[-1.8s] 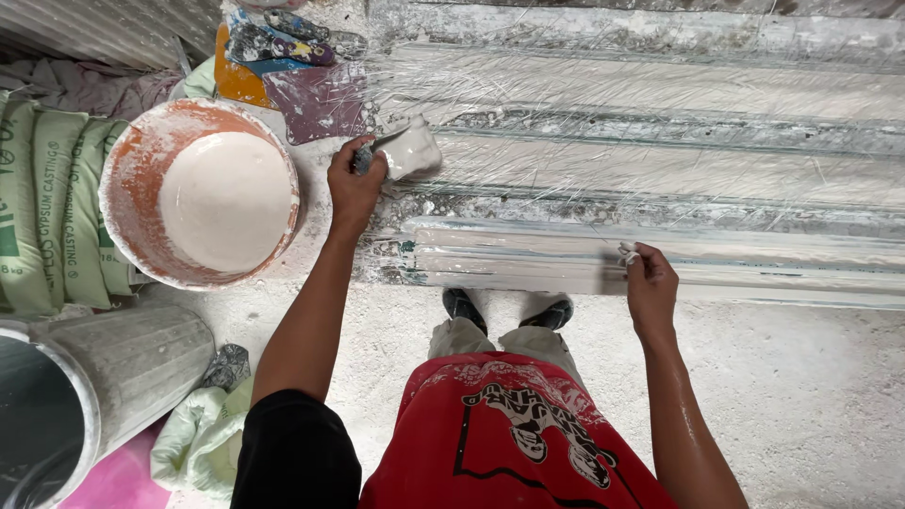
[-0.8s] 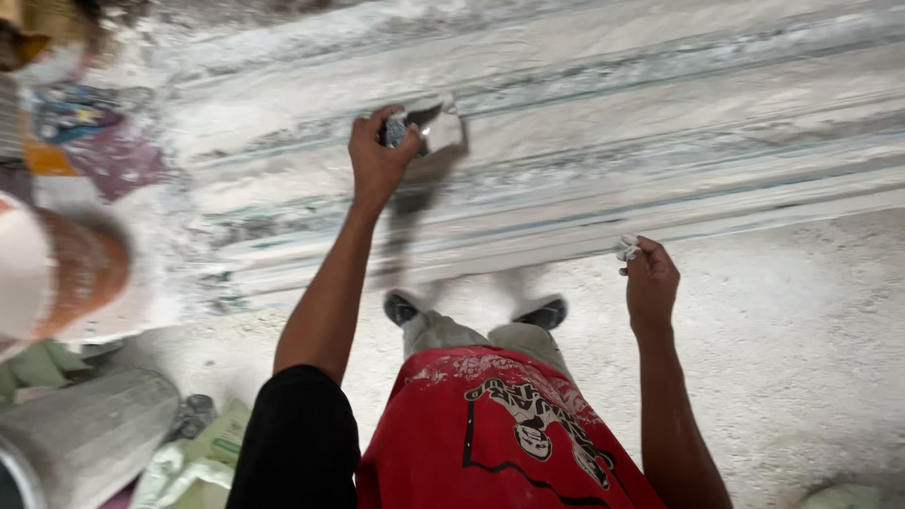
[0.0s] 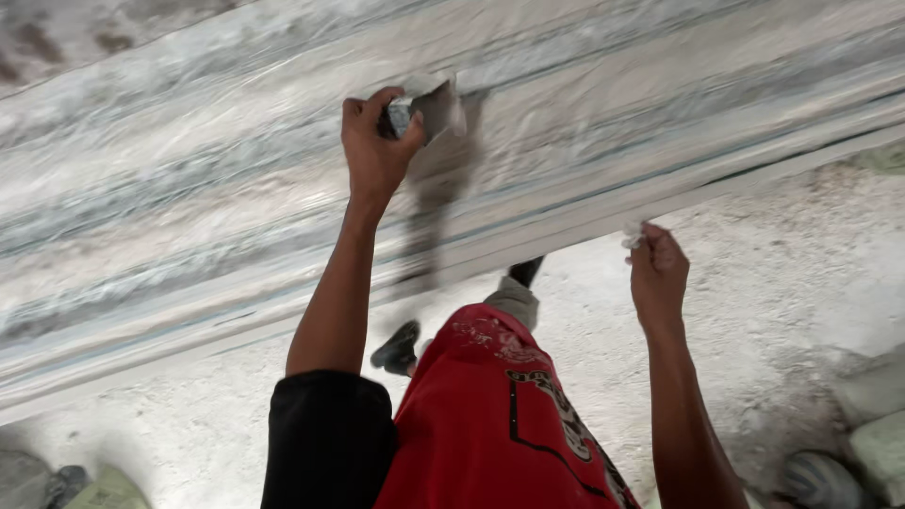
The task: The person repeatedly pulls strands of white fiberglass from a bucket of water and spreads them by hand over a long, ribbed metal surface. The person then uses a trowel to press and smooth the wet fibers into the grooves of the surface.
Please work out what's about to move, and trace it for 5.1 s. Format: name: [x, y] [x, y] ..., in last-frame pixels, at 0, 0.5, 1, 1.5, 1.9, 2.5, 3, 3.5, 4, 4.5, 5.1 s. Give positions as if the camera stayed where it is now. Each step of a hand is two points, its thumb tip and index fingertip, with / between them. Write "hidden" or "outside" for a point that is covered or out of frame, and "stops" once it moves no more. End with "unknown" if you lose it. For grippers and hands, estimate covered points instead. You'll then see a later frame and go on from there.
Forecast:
metal plaster scoop: [426, 110] [674, 25] outside outside outside [596, 77] [331, 176] [59, 261] outside outside outside
left hand: [419, 116]/[402, 91] [672, 43]/[660, 8] outside outside outside [620, 82]/[596, 56] [381, 186]/[336, 170] [93, 261]/[35, 248] outside outside outside
right hand: [639, 236]/[633, 225] [831, 138]/[823, 127] outside outside outside [763, 43]/[764, 4] [404, 180]/[387, 153] [87, 244]/[72, 223] [28, 268]/[31, 253] outside outside

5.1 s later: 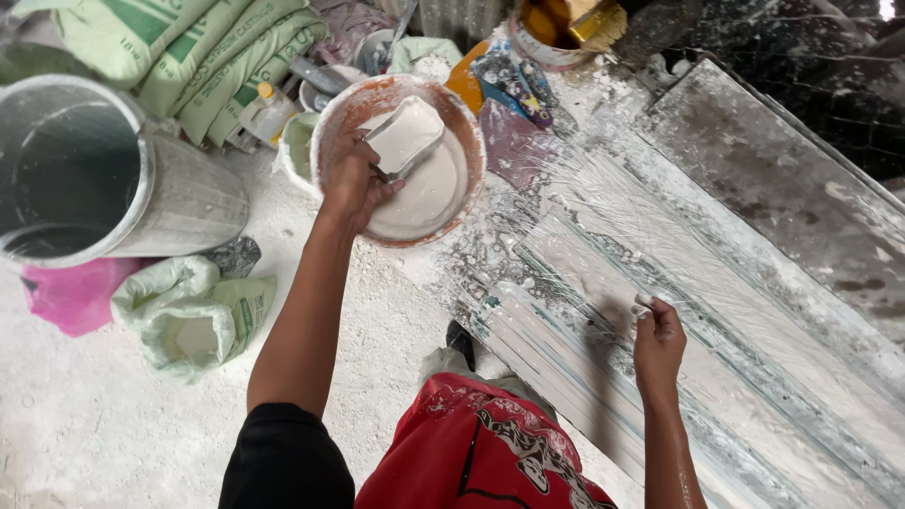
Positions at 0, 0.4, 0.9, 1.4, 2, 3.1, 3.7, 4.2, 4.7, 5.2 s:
metal plaster scoop: [402, 139] [556, 123] [601, 173] [607, 179] [762, 298] outside outside outside outside outside
left hand: [374, 154]/[372, 133] [518, 127]/[522, 116] [587, 162]/[586, 151] [601, 174]/[604, 153] [760, 289]/[766, 269] outside outside outside outside outside
right hand: [645, 311]/[643, 297] [674, 354]/[674, 341] [708, 462]/[712, 451] [716, 466]/[717, 457] outside outside outside outside outside outside

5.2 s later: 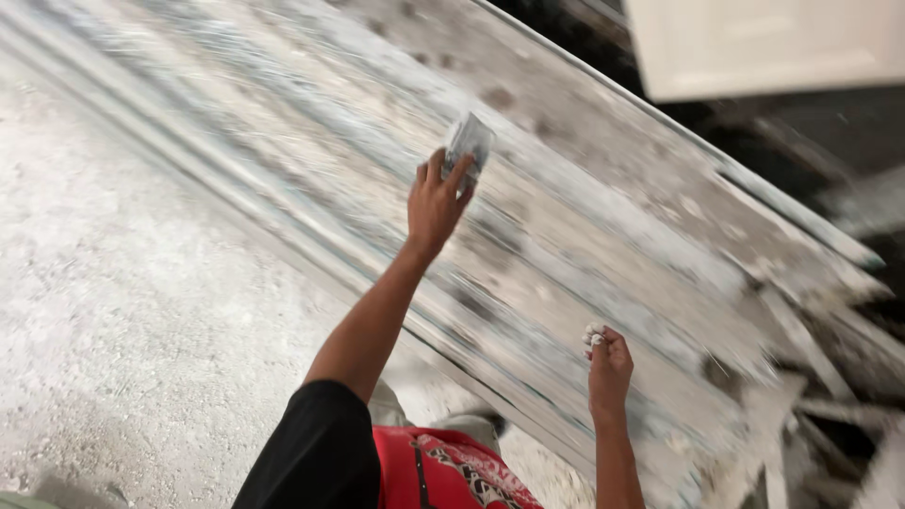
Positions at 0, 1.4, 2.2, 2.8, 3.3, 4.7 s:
metal plaster scoop: [467, 147] outside outside outside outside [147, 92]
left hand: [472, 186]/[467, 154] outside outside outside outside [134, 84]/[145, 70]
right hand: [596, 329]/[593, 319] outside outside outside [12, 80]/[21, 74] [129, 327]/[142, 321]

